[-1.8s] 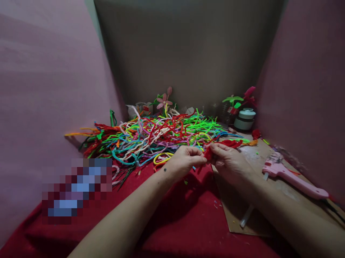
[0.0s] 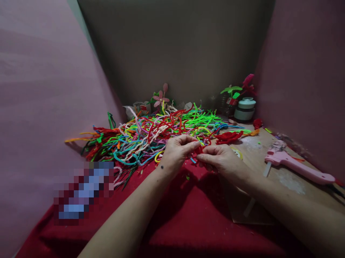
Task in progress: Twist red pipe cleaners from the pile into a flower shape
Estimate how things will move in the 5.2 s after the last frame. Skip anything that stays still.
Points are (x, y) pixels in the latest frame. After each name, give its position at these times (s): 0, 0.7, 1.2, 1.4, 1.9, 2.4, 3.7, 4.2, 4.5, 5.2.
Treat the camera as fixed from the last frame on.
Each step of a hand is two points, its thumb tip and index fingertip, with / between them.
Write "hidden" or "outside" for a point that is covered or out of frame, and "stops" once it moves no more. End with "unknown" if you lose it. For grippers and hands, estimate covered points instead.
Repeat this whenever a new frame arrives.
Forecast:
left hand: (202, 144)/(199, 145) (200, 149)/(196, 153) (198, 145)/(197, 150) (199, 146)/(198, 149) (202, 150)/(200, 154) (202, 149)/(193, 155) (197, 157)/(200, 157) (203, 158)/(205, 159) (204, 158)/(202, 162) (199, 144)/(197, 142)
right hand: (197, 156)/(203, 165) (197, 161)/(204, 168) (198, 159)/(206, 165) (197, 161)/(207, 166) (197, 160)/(203, 166) (197, 157)/(204, 164) (204, 157)/(206, 160) (207, 155)/(207, 161) (207, 155)/(207, 161) (200, 155)/(206, 158)

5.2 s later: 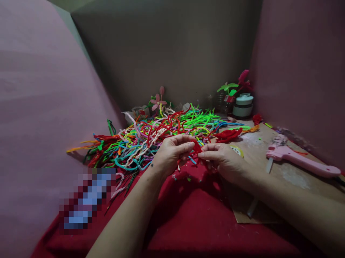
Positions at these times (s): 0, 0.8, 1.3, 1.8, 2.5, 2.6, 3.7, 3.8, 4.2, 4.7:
red pipe cleaner petal: (197, 148) (195, 156) (197, 154) (201, 145) (209, 137) (209, 136) (206, 139) (207, 139) (201, 146) (200, 145)
left hand: (196, 145)/(195, 143) (193, 153)/(193, 158) (197, 150)/(194, 156) (204, 156)/(198, 158) (197, 142)/(195, 147) (203, 146)/(200, 150) (202, 148)/(198, 158) (197, 142)/(194, 155) (202, 149)/(197, 152) (199, 150)/(196, 151)
right hand: (198, 156)/(205, 159) (195, 164)/(199, 169) (195, 163)/(207, 168) (198, 151)/(207, 159) (205, 140)/(212, 151) (206, 140)/(211, 151) (204, 143)/(214, 153) (203, 144)/(214, 153) (199, 156)/(207, 160) (202, 153)/(207, 158)

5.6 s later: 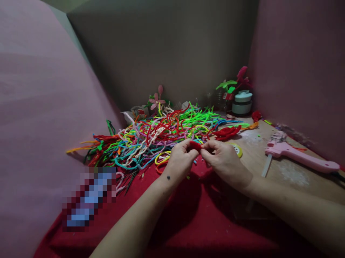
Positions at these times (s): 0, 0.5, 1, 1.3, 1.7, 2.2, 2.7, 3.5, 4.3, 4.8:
red pipe cleaner petal: (196, 146) (196, 146) (196, 146) (197, 146) (196, 145) (196, 148) (197, 150) (205, 135) (204, 139) (202, 142)
left hand: (197, 154)/(200, 152) (198, 155)/(191, 154) (196, 153)/(192, 153) (197, 154)/(192, 154) (199, 150)/(199, 147) (199, 147)/(198, 149) (196, 144)/(196, 149) (187, 137)/(188, 144) (202, 148)/(200, 153) (199, 149)/(198, 154)
right hand: (202, 150)/(202, 155) (197, 156)/(203, 156) (195, 154)/(198, 153) (194, 156)/(198, 154) (196, 158)/(198, 157) (196, 156)/(203, 163) (195, 158)/(204, 164) (200, 142)/(208, 147) (200, 143)/(201, 145) (202, 141)/(204, 152)

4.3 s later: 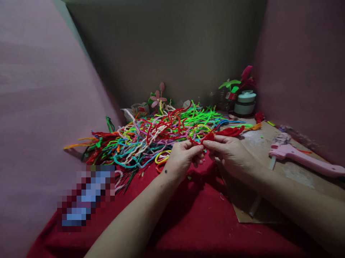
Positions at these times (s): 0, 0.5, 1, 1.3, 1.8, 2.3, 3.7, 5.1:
red pipe cleaner petal: (208, 138) (206, 142) (206, 144) (211, 141) (213, 143) (211, 143) (214, 142) (227, 129)
left hand: (206, 148)/(204, 153) (203, 149)/(201, 154) (202, 149)/(202, 153) (202, 148)/(201, 147) (202, 150)/(205, 151) (205, 151)/(202, 156) (202, 153)/(199, 158) (219, 126)/(216, 128)
right hand: (204, 143)/(204, 145) (206, 141)/(208, 152) (206, 139)/(205, 148) (204, 143)/(205, 149) (204, 149)/(209, 153) (205, 147)/(205, 152) (205, 146)/(208, 153) (198, 173)/(194, 176)

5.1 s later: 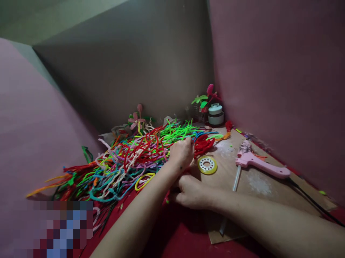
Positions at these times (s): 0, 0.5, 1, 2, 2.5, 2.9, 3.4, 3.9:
red pipe cleaner petal: (197, 146) (199, 145) (196, 142) (196, 139) (198, 140) (197, 144) stops
left hand: (192, 144)/(191, 145) (194, 149)/(192, 149) (190, 147)/(188, 149) (192, 147)/(190, 150) (196, 148)/(193, 150) (189, 155)/(190, 155) (139, 151)/(143, 149) (125, 146)/(130, 142)

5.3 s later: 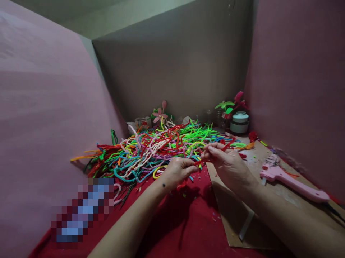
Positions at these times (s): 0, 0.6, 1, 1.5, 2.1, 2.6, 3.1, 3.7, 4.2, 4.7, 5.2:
long red pipe cleaner: (216, 151) (213, 162) (209, 169) (205, 176) (223, 217) (223, 216) (227, 212) (220, 211) (214, 204) (226, 206) (226, 210)
scissors with yellow and red handles: (160, 172) (160, 172) (160, 172) (160, 172) (160, 172) (160, 172) (160, 172) (160, 172) (174, 174) (172, 165) (182, 169)
left hand: (198, 169)/(197, 175) (202, 178)/(199, 183) (197, 188)/(194, 194) (203, 206)/(190, 210) (198, 170)/(200, 168) (193, 165)/(192, 172) (193, 169)/(194, 171) (189, 169)/(190, 170) (171, 176)/(169, 171) (171, 171)/(166, 171) (175, 178)/(175, 174)
right hand: (211, 146)/(207, 147) (241, 125)/(229, 133) (236, 129)/(225, 133) (219, 139)/(217, 140) (192, 182)/(191, 183) (194, 170)/(199, 174) (196, 170)/(197, 176) (194, 170)/(200, 175) (197, 166)/(199, 167) (199, 161)/(201, 165) (197, 163)/(202, 169)

